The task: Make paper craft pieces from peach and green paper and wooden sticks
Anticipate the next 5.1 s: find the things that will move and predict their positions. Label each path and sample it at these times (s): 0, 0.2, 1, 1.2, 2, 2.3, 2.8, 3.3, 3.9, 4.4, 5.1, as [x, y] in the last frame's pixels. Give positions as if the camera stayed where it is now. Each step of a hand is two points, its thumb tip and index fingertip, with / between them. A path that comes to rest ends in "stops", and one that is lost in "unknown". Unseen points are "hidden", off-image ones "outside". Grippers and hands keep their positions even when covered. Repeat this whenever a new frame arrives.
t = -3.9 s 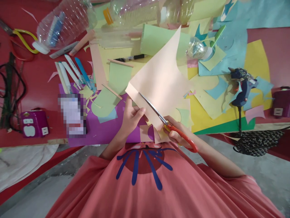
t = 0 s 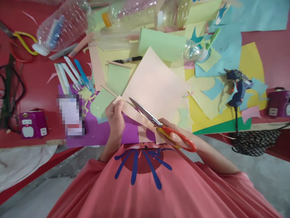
scissors with red and yellow handles: [162, 127] [175, 122] [196, 90] stops
peach paper strip: [138, 117] [137, 114] [148, 94] [146, 93] [158, 81] [162, 83] [157, 78] [156, 84] stops
left hand: [121, 100]/[118, 113] [118, 95]/[120, 110] [148, 73]/[138, 84] [144, 70]/[135, 82] [133, 77]/[136, 80] [142, 85]/[145, 84] [146, 85]/[141, 80] [141, 81]/[144, 79] [147, 82]/[145, 81] stops
right hand: [174, 137]/[160, 133] [175, 130]/[168, 122] [167, 102]/[167, 102] [146, 102]/[153, 101] [153, 79]/[158, 92] [151, 80]/[155, 96] [151, 81]/[153, 94] [149, 82]/[153, 93] [147, 83]/[153, 94] [148, 82]/[154, 90] [148, 82]/[154, 93]

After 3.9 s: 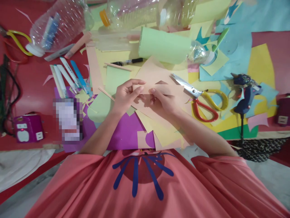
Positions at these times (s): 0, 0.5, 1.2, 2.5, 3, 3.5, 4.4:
left hand: [147, 88]/[145, 85] [146, 87]/[145, 86] [145, 87]/[144, 85] [139, 83]/[138, 78] [141, 86]/[136, 81] [142, 86]/[142, 92] [142, 87]/[144, 86]
right hand: [148, 88]/[154, 100] [148, 87]/[155, 95] [149, 87]/[154, 99] [153, 86]/[159, 94] [154, 85]/[160, 92] [154, 86]/[159, 98] [155, 84]/[161, 95]

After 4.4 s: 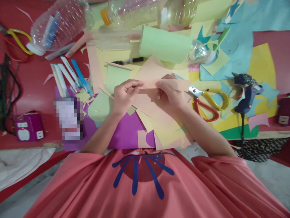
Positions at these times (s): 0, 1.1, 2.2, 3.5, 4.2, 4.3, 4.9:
peach paper strip: [159, 85] [159, 89] [142, 97] [149, 88] stops
left hand: [143, 86]/[145, 85] [149, 89]/[148, 87] [149, 91]/[148, 88] [145, 87]/[145, 83] stops
right hand: [156, 84]/[162, 94] [148, 97]/[152, 98] [152, 91]/[152, 94] [154, 86]/[157, 95] [157, 83]/[160, 90] [157, 82]/[160, 89] [154, 89]/[151, 89]

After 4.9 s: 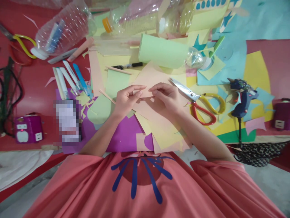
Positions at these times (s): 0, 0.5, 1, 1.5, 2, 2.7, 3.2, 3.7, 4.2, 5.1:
scissors with red and yellow handles: [198, 98] [198, 98] [198, 98] [198, 98] [198, 98] [198, 98] [198, 98] [198, 98] [197, 98] [206, 113]
peach paper strip: [146, 93] [145, 91] [148, 89] [146, 100] [149, 93] [146, 102] [147, 99] stops
left hand: [145, 91]/[146, 88] [141, 88]/[143, 81] [141, 89]/[139, 84] [146, 98]/[147, 97] [149, 94]/[150, 89] [151, 104]/[154, 108] [151, 97]/[152, 106] [150, 96]/[152, 106] [149, 96]/[154, 104] [150, 98]/[152, 106]
right hand: [153, 93]/[150, 93] [154, 92]/[150, 91] [160, 85]/[158, 85] [149, 101]/[147, 93] [151, 94]/[155, 94] [152, 94]/[155, 99] [150, 94]/[153, 100] [154, 89]/[154, 95] [200, 103]/[199, 100] [198, 118]/[200, 107]

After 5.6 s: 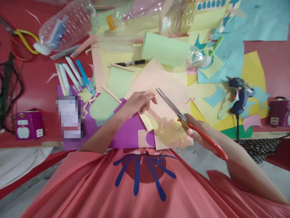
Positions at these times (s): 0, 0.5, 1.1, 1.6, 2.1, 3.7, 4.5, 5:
scissors with red and yellow handles: [187, 122] [180, 120] [179, 120] [179, 120] [179, 120] hidden [200, 92] [200, 92]
peach paper strip: [151, 93] [151, 96] [152, 97] [152, 96] [152, 96] [143, 91] [146, 87] [148, 89]
left hand: [153, 96]/[154, 104] [155, 97]/[156, 107] [156, 99]/[157, 108] [156, 99]/[157, 108] [156, 98]/[157, 108] [141, 81]/[151, 91] [146, 85]/[151, 91] [150, 91]/[151, 88]
right hand: [185, 129]/[178, 125] [176, 124]/[170, 123] stops

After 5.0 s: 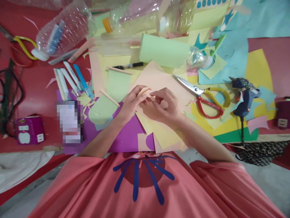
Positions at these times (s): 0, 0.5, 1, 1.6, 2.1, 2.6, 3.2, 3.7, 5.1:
scissors with red and yellow handles: [202, 94] [202, 94] [202, 94] [202, 94] [202, 94] [202, 94] [202, 94] [203, 94] [184, 115]
peach paper strip: [146, 93] [147, 95] [144, 98] [145, 100] [137, 93] [144, 103] [148, 100] [147, 105] [149, 118]
left hand: [148, 95]/[149, 91] [147, 97]/[147, 86] [142, 89]/[129, 69] [148, 94]/[139, 76] [137, 85]/[128, 73] [145, 92]/[135, 73] [147, 97]/[151, 91] [144, 105]/[145, 97] [147, 114]/[153, 104]
right hand: [155, 101]/[150, 97] [159, 101]/[151, 101] [156, 108]/[151, 106] [152, 101]/[149, 103] [146, 118]/[139, 118] [146, 117]/[141, 118] [150, 110]/[146, 113] [207, 105]/[206, 91] [177, 121]/[178, 111]

